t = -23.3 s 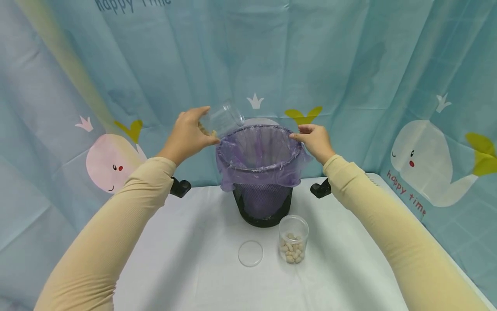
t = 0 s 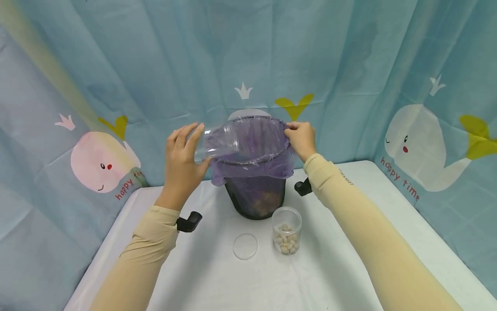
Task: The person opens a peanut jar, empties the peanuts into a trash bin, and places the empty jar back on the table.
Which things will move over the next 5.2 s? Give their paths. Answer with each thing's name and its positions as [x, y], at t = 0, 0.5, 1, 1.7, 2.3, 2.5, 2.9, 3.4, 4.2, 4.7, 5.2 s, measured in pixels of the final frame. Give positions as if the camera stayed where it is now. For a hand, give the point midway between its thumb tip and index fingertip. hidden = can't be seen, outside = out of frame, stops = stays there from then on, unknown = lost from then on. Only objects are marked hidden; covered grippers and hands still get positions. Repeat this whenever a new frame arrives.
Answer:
clear plastic jar: [216, 143] [201, 151] [191, 166] [185, 186] [187, 201] [189, 208] [195, 222] [202, 227] [205, 233] stops
left hand: [200, 141] [185, 154] [176, 170] [176, 193] [180, 209] [183, 216] [189, 229] [195, 234] [201, 241] stops

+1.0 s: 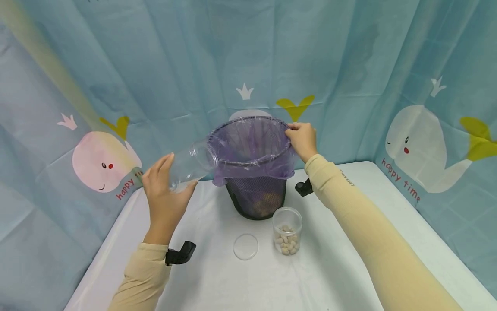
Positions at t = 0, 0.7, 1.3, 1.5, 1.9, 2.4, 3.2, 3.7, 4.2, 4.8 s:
clear plastic jar: [192, 166] [187, 185] [189, 201] [190, 208] [196, 221] [203, 227] [206, 233] stops
left hand: [178, 170] [177, 193] [181, 208] [184, 216] [190, 229] [196, 234] [201, 241] [203, 241] [204, 240] [196, 237]

